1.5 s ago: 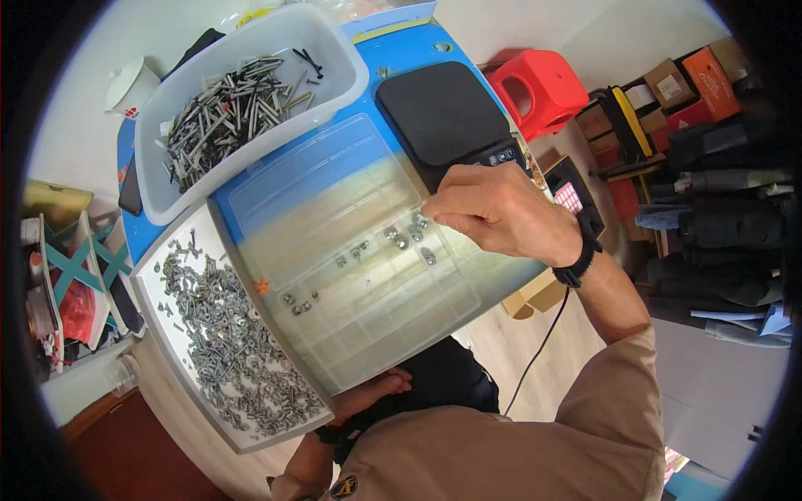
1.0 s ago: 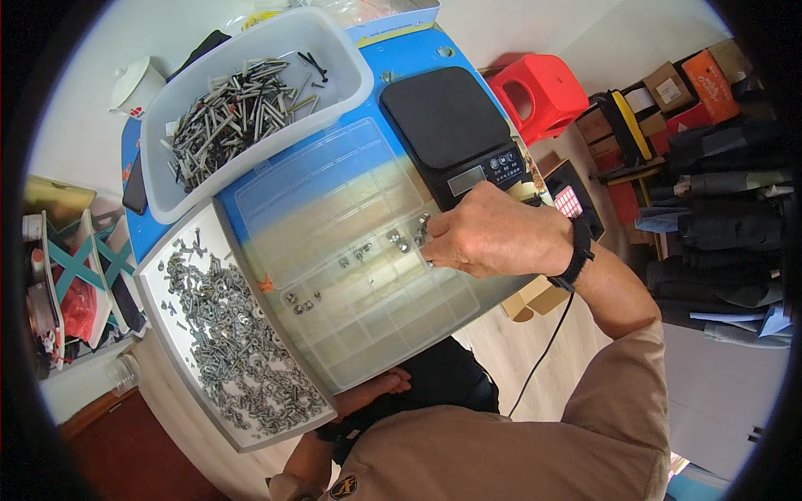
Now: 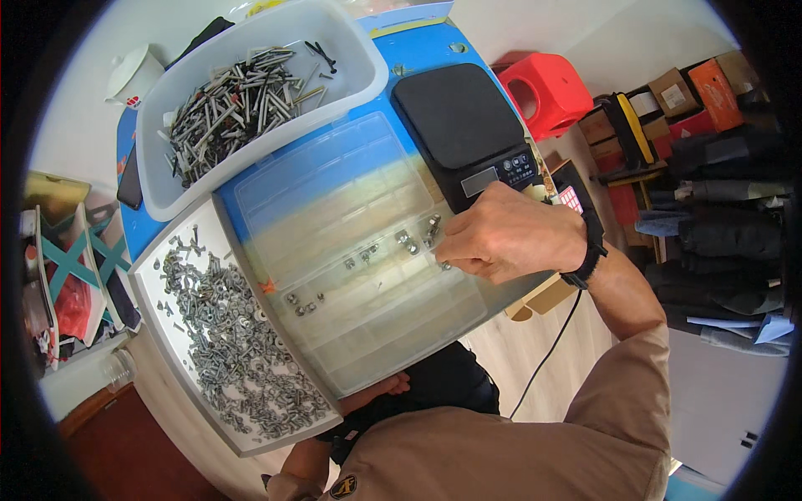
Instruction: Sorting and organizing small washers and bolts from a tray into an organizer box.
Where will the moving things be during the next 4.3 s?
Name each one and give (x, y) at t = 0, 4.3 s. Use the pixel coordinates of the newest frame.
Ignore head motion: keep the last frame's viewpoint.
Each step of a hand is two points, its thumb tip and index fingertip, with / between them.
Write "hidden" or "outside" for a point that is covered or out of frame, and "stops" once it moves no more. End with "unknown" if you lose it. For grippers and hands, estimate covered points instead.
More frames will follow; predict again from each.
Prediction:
silver flange nut: (446, 264) (428, 236)
left hand: (394, 376)/(401, 373) (385, 379)/(384, 365)
right hand: (468, 258)/(472, 254) (468, 242)/(447, 239)

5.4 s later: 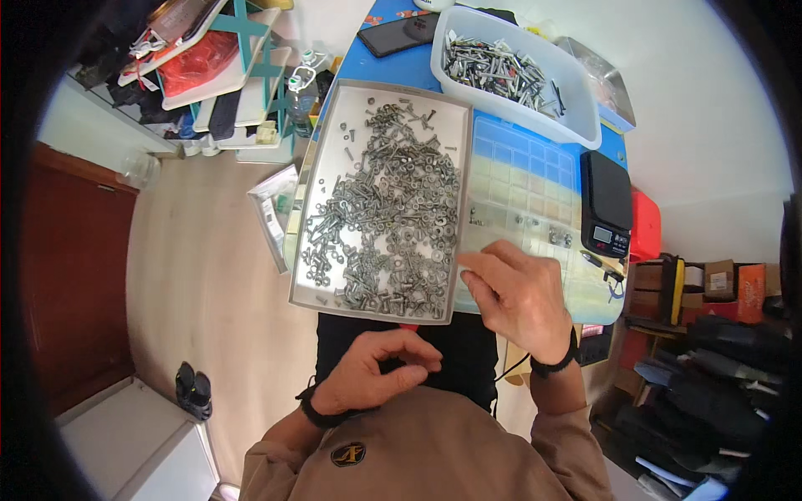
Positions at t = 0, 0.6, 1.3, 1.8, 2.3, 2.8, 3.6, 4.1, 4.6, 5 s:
small silver bolt: hidden hidden hidden hidden hidden (393, 260) (422, 331) (447, 335) (451, 328) (432, 340)
small metal washer: hidden hidden hidden hidden hidden hidden (425, 329) (449, 335) (453, 327) (447, 297)
left hand: (422, 373)/(434, 358) (404, 370)/(418, 344) (406, 366)/(420, 341) (403, 366)/(417, 342) (396, 379)/(409, 354) (399, 383)/(410, 362) (412, 320)/(431, 310) (432, 331)/(442, 336) (437, 327)/(447, 326) (423, 338)/(431, 339)
right hand: (474, 276)/(468, 262) (467, 231)/(454, 210) (452, 209)/(450, 207) (458, 227)/(443, 216) (432, 288)/(421, 280) (413, 274)/(405, 270) (428, 338)/(424, 326) (455, 334)/(450, 323) (460, 323)/(453, 319) (439, 341)/(434, 329)

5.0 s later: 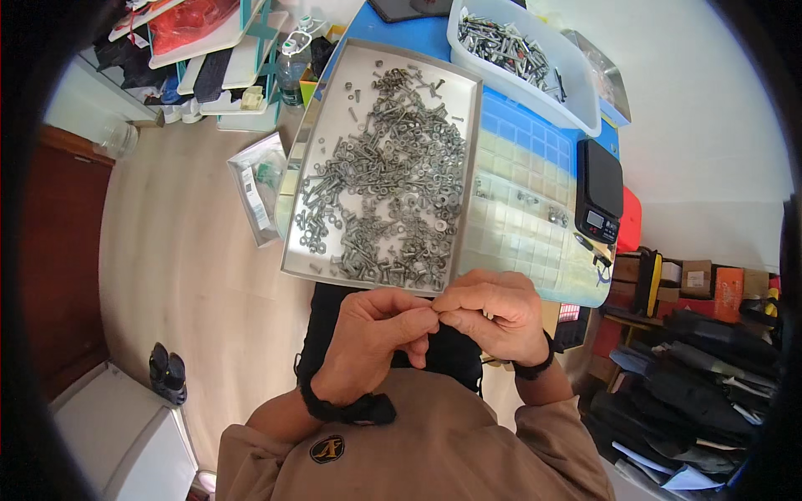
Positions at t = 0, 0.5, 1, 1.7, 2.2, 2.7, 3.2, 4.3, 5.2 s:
small silver bolt: (436, 313) (403, 318) (396, 317) (400, 312) (398, 312) (398, 310) hidden (398, 310) (400, 309)
small metal washer: (451, 268) (443, 232) hidden hidden hidden hidden hidden hidden hidden
left hand: (426, 312)/(433, 312) (394, 324)/(398, 317) (386, 325)/(389, 312) (390, 316)/(390, 311) stops
right hand: (444, 314)/(441, 301) (461, 241)/(455, 230) (456, 223)/(436, 200) (451, 215)/(427, 195) (446, 213)/(418, 194) (448, 211)/(418, 190) (447, 206)/(417, 189) (461, 246)/(425, 216) (424, 226)/(406, 211)

